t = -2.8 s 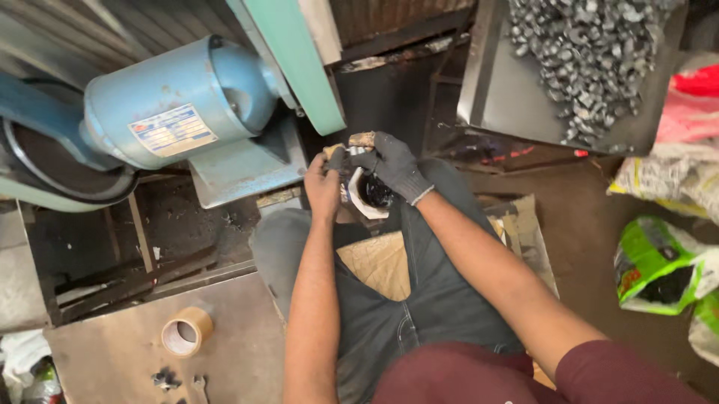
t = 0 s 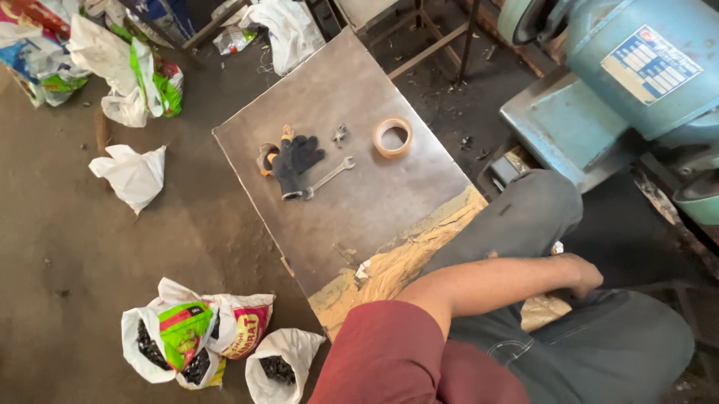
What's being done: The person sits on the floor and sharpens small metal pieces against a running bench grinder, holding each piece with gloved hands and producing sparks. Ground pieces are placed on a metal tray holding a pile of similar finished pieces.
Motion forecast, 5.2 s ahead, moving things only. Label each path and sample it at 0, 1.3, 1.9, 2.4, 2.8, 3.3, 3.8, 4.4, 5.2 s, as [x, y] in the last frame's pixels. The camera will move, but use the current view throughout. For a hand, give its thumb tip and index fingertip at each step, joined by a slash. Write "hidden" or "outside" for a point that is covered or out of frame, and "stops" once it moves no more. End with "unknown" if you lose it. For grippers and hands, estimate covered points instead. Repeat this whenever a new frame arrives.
small metal piece: hidden [645, 239] [656, 223] [642, 229] [632, 244] [657, 221] [630, 240] [642, 220] [658, 224]
left hand: [583, 300]/[589, 296] [621, 241]/[633, 229] [630, 218]/[644, 221] [628, 230]/[639, 227] [601, 230]/[603, 230] [610, 213]/[622, 219] [596, 230]/[615, 221] [610, 212]/[610, 207] [618, 216]/[632, 221]
right hand: [686, 284]/[717, 291] [636, 261]/[627, 260] [639, 223]/[636, 226] [630, 228]/[620, 227] [642, 246]/[650, 237] [683, 229]/[670, 222] [620, 249]/[632, 246] [644, 228]/[634, 230] [686, 226]/[679, 223]

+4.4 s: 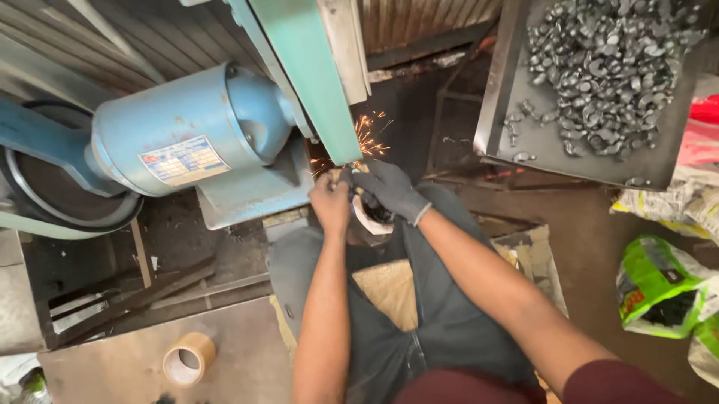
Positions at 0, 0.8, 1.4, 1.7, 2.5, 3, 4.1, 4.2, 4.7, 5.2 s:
small metal piece: hidden hidden hidden hidden [355, 181] [359, 173] [360, 179] [359, 159] [360, 179] [356, 167]
left hand: [342, 181]/[338, 178] [345, 184]/[356, 166] [367, 212]/[365, 193] [383, 209]/[383, 188] [341, 186]/[343, 175] [347, 197]/[356, 178] [347, 186]/[350, 187] [342, 184]/[352, 175] [351, 194]/[349, 178] [343, 183]/[340, 179]
right hand: [359, 177]/[360, 178] [368, 147]/[365, 145] [505, 130]/[517, 123] [503, 127]/[520, 113] [354, 196]/[359, 198] [360, 188]/[369, 189] [371, 173]/[364, 168] [371, 162]/[363, 161] [371, 189]/[368, 175] [359, 176]/[358, 165]

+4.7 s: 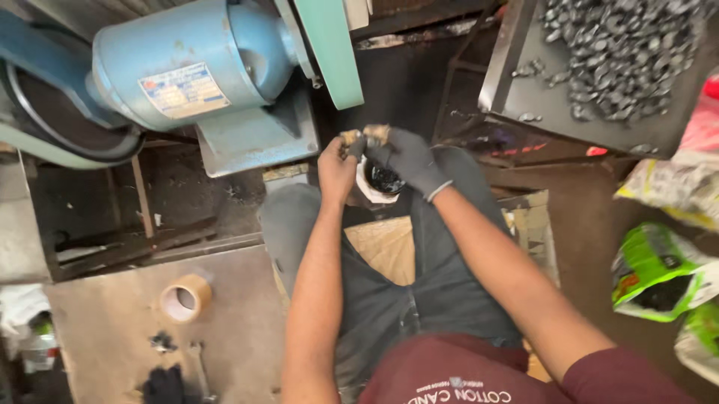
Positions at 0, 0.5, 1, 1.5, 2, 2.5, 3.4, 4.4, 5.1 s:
small metal piece: [362, 136] [359, 123] [366, 125] [368, 114] hidden hidden hidden hidden hidden
small metal piece: hidden hidden hidden hidden hidden [403, 142] [354, 130] [351, 124] [364, 116]
left hand: [352, 152]/[352, 136] [345, 141]/[343, 136] [348, 140]/[346, 129] [346, 136]/[362, 121] [366, 168]/[368, 153] [382, 166]/[383, 143] [347, 149]/[353, 143] [354, 136]/[357, 129] [345, 140]/[359, 122]
right hand: [372, 143]/[371, 130] [361, 131]/[361, 121] [366, 132]/[368, 119] [373, 101]/[371, 100] [480, 91]/[472, 69] [428, 126]/[431, 117] [357, 145]/[361, 146] [355, 137]/[359, 133] [374, 104]/[366, 108]

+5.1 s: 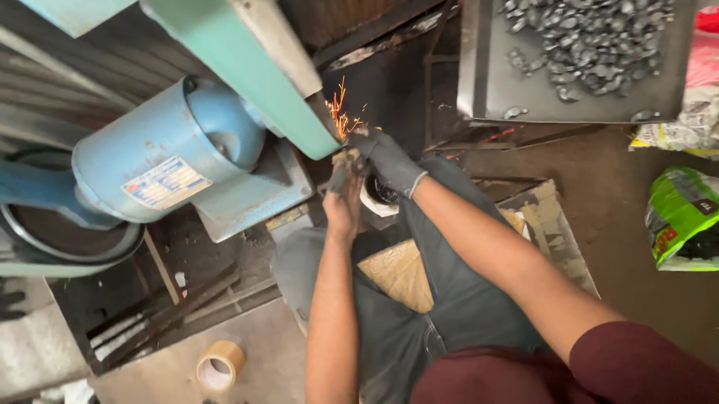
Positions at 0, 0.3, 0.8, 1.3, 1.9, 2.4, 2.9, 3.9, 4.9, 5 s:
small metal piece: [347, 147] [350, 143] [349, 165] [341, 157] [350, 146] hidden hidden hidden hidden hidden
left hand: [334, 174]/[344, 152] [339, 171]/[343, 152] [336, 183]/[332, 170] [335, 173]/[329, 170] [333, 172]/[347, 154] [351, 196]/[352, 181] [371, 181]/[371, 156] [334, 175]/[340, 181] [356, 175]/[345, 151] [351, 160]/[343, 138]
right hand: [353, 135]/[346, 139] [358, 147]/[353, 141] [354, 176]/[354, 166] [346, 166]/[348, 161] [351, 132]/[349, 130] [455, 91]/[452, 81] [420, 131]/[416, 112] [352, 188]/[357, 189] [357, 155]/[361, 164] [365, 158]/[361, 161]

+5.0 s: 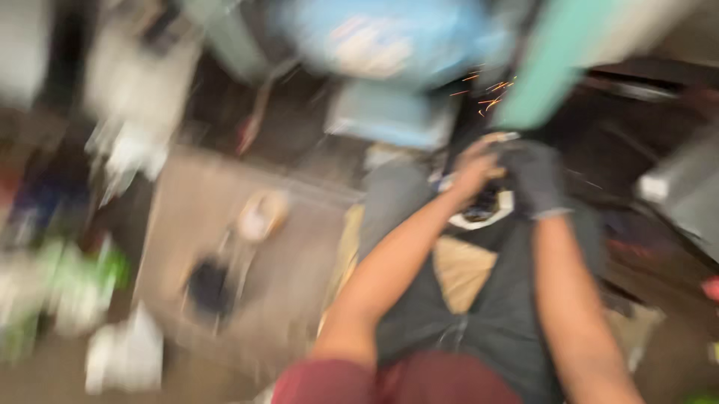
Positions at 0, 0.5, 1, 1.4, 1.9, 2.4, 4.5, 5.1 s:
small metal piece: hidden hidden [519, 138] [496, 163] [489, 164] [492, 145] hidden hidden
left hand: [501, 150]/[509, 126] [498, 159]/[506, 145] [480, 149]/[495, 140] [477, 169]/[481, 154] [472, 175]/[475, 159] [475, 153]/[474, 146] [526, 252]/[539, 224] outside
right hand: [509, 159]/[502, 158] [520, 163]/[518, 158] [529, 141]/[528, 132] [497, 178]/[505, 168] [497, 178]/[503, 170] [499, 155]/[502, 151] [571, 166]/[564, 155] [530, 249]/[518, 234]

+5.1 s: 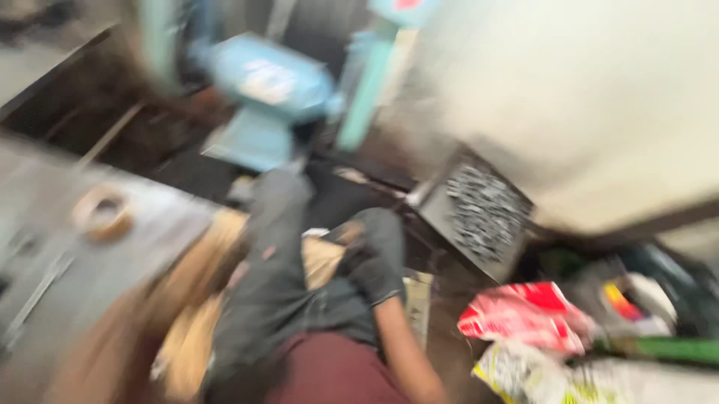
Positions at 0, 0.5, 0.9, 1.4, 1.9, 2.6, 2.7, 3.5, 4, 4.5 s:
small metal piece: hidden hidden hidden [331, 250] [335, 264] [327, 207] [324, 200] [333, 199] [333, 207] [338, 189]
right hand: [360, 234]/[352, 226] [337, 237]/[328, 232] [339, 247]/[332, 234] [332, 259]/[332, 243] [335, 274]/[349, 247] [326, 208]/[328, 212] [325, 204]/[325, 207] [329, 200]/[325, 204] [339, 205]/[337, 198] [347, 186]/[345, 185]

